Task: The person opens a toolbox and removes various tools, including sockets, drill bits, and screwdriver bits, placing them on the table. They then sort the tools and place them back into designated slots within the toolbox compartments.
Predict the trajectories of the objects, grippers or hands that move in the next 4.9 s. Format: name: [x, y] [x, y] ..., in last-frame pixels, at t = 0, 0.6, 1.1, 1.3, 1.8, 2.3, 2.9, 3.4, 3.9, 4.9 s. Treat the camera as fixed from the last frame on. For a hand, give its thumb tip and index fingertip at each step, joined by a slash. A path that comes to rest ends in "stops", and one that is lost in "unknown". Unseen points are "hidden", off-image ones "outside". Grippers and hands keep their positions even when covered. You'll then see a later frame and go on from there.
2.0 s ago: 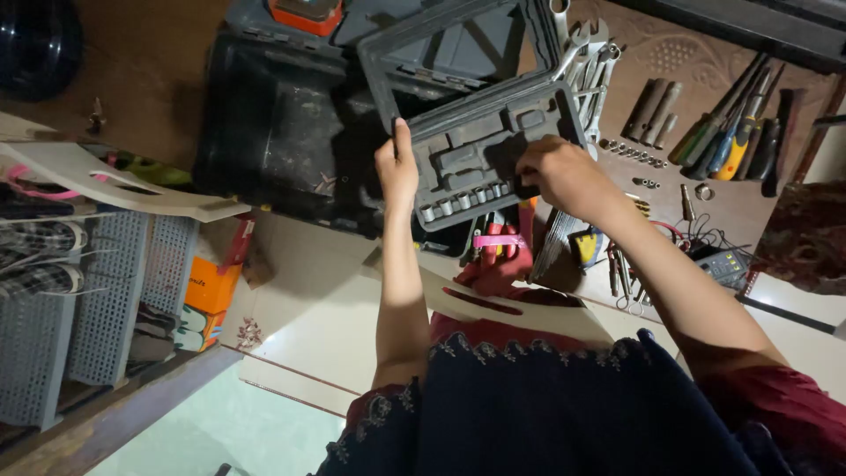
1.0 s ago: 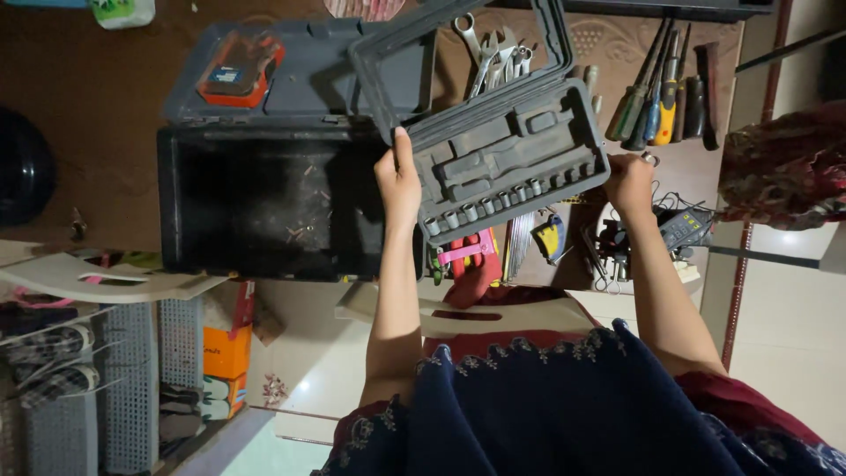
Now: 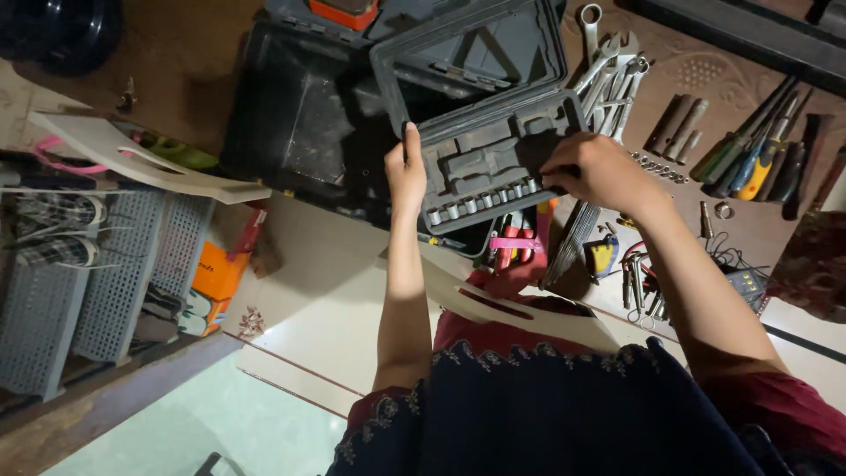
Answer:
gray plastic socket case: [481, 114] [487, 112] [570, 118] [592, 129] [553, 122] [468, 105] [469, 107] [508, 115] [582, 113] [522, 91]
small chrome socket: hidden hidden [619, 207] [636, 220] [604, 207] hidden hidden hidden hidden hidden
small chrome socket: [546, 180] [549, 184] [634, 206] [650, 220] [617, 206] hidden hidden hidden hidden hidden
small chrome socket: hidden hidden hidden hidden [663, 193] [543, 177] [538, 178] hidden hidden hidden
left hand: [411, 131]/[429, 155] [417, 132]/[432, 155] [489, 121]/[496, 148] [515, 124]/[515, 158] [477, 125]/[477, 156] [397, 122]/[412, 154] [397, 122]/[413, 146] [431, 133]/[444, 163] [502, 120]/[513, 139] [440, 85]/[443, 120]
right hand: [551, 186]/[549, 175] [549, 187]/[552, 176] [657, 217]/[669, 200] [650, 215]/[653, 205] [666, 202]/[672, 190] [544, 180]/[543, 169] [540, 182]/[539, 171] [626, 176]/[629, 170] [643, 206]/[650, 203] [597, 182]/[595, 169]

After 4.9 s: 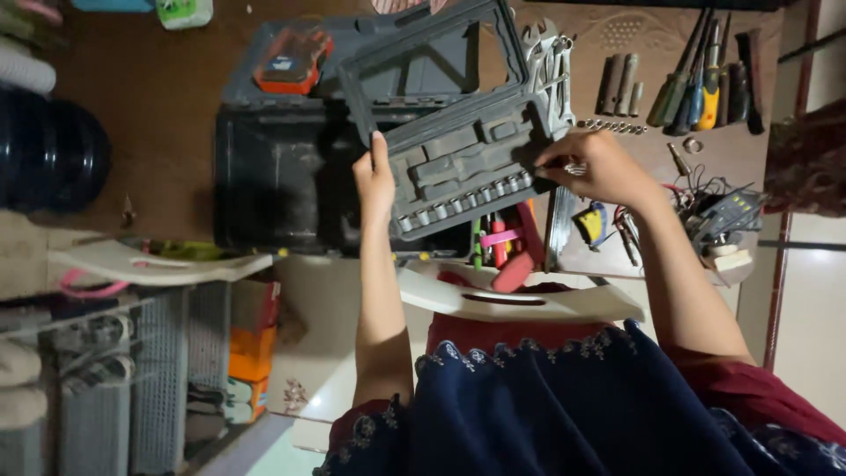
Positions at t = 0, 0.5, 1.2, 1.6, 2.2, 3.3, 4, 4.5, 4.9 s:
gray plastic socket case: [452, 116] [425, 118] [385, 105] [350, 110] [354, 106] [304, 104] [291, 116] [288, 112] [282, 114]
small chrome socket: hidden hidden hidden hidden hidden hidden [399, 134] [352, 152] [366, 144]
left hand: [378, 139]/[393, 167] [355, 131]/[374, 150] [311, 107]/[326, 140] [274, 112]/[289, 145] [274, 103]/[287, 136] [240, 143]/[263, 145] [231, 144]/[261, 157] [229, 143]/[261, 164] [227, 144]/[258, 165]
right hand: [548, 175]/[542, 163] [498, 188]/[493, 180] [452, 169]/[448, 162] [427, 162]/[417, 149] [413, 151]/[403, 128] [449, 160]/[455, 151] [404, 132]/[394, 113] [363, 167]/[355, 150] [306, 193]/[299, 184]

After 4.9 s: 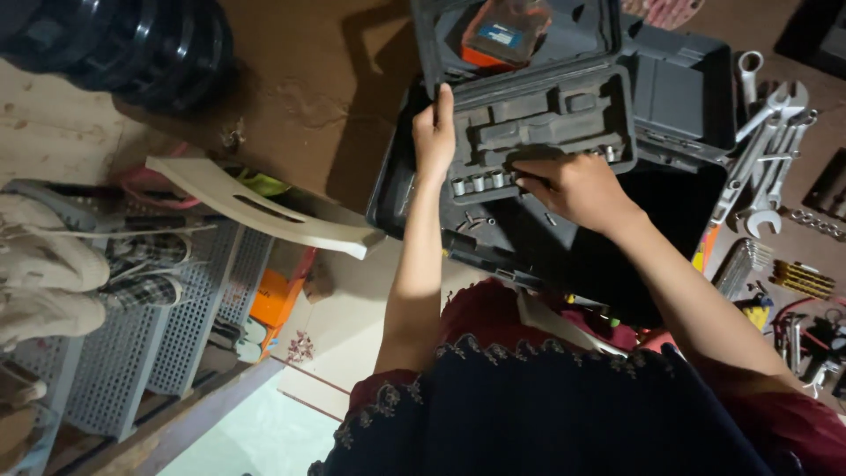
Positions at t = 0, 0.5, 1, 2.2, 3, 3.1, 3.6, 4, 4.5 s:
gray plastic socket case: [525, 82] [529, 81] [529, 79] [528, 83] [531, 87] [530, 88] [510, 80] stops
short silver socket: [516, 176] [527, 171] [539, 144] [532, 132] [533, 142] [534, 144] [549, 123] [519, 169] [520, 164]
left hand: [448, 90]/[457, 124] [449, 91]/[455, 128] [450, 93]/[457, 122] [450, 94]/[457, 127] [454, 94]/[463, 128] [455, 95]/[464, 129] [432, 92]/[438, 126] stops
right hand: [528, 184]/[521, 170] [532, 176]/[533, 163] [551, 152]/[543, 148] [528, 184]/[519, 174] [574, 144]/[578, 135] [575, 141]/[580, 129] [554, 128]/[537, 117] [522, 177]/[520, 161] [535, 164]/[523, 161]

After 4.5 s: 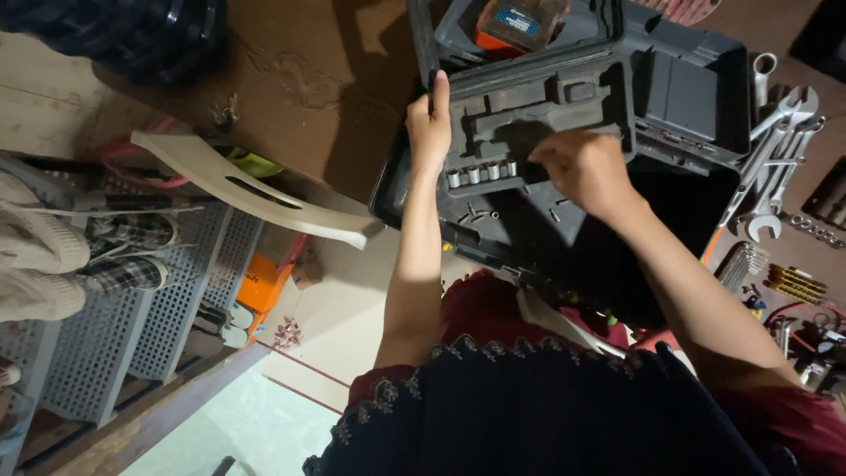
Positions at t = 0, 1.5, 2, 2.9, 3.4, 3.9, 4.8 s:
right hand: [549, 162]/[537, 157] [536, 161]/[533, 161] [548, 165]/[540, 146] [550, 178]/[545, 172] [548, 170]/[548, 137] [559, 170]/[547, 156] [567, 172]/[562, 158]

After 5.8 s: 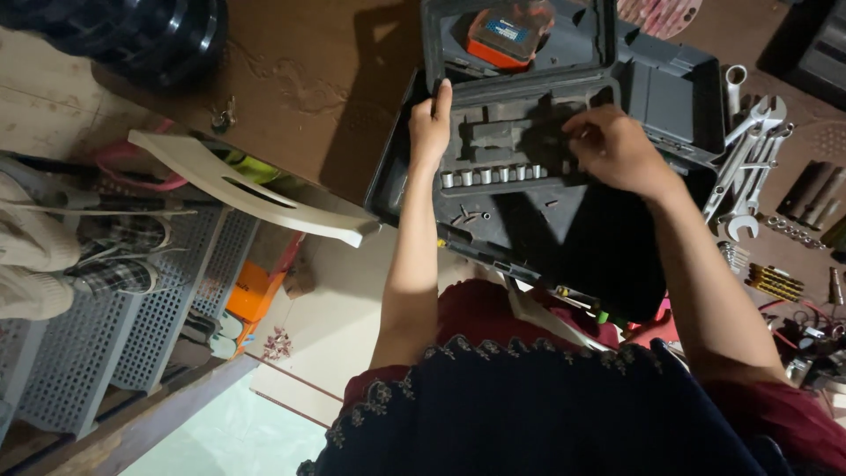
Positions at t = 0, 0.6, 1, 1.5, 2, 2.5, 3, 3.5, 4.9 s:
right hand: [575, 151]/[569, 132] [557, 169]/[550, 159] [562, 168]/[552, 162] [564, 147]/[563, 131] [548, 153]/[542, 137] [594, 150]/[583, 137] [606, 144]/[597, 135] [602, 163]/[595, 149] [621, 149]/[615, 130]

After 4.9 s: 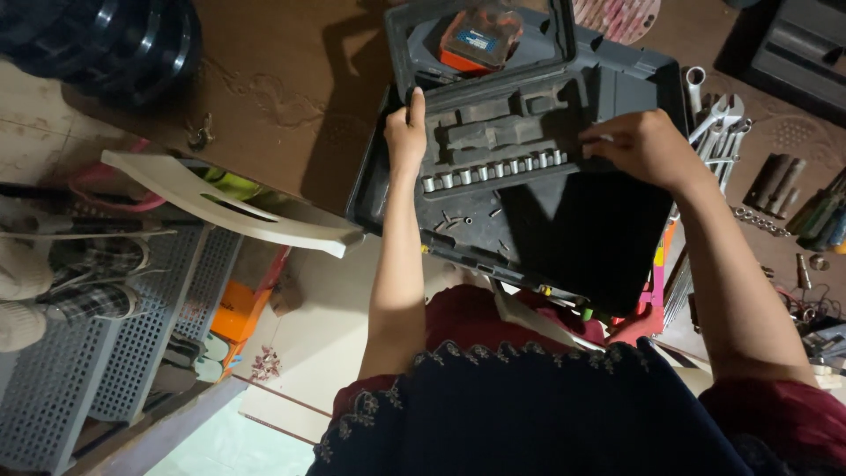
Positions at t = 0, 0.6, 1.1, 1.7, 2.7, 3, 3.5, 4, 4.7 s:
right hand: [594, 152]/[587, 134] [586, 158]/[594, 170] [587, 162]/[604, 176] [568, 165]/[561, 153] [580, 164]/[604, 133] [573, 169]/[593, 168] [588, 162]/[596, 146] [555, 162]/[556, 151] [567, 166]/[565, 155]

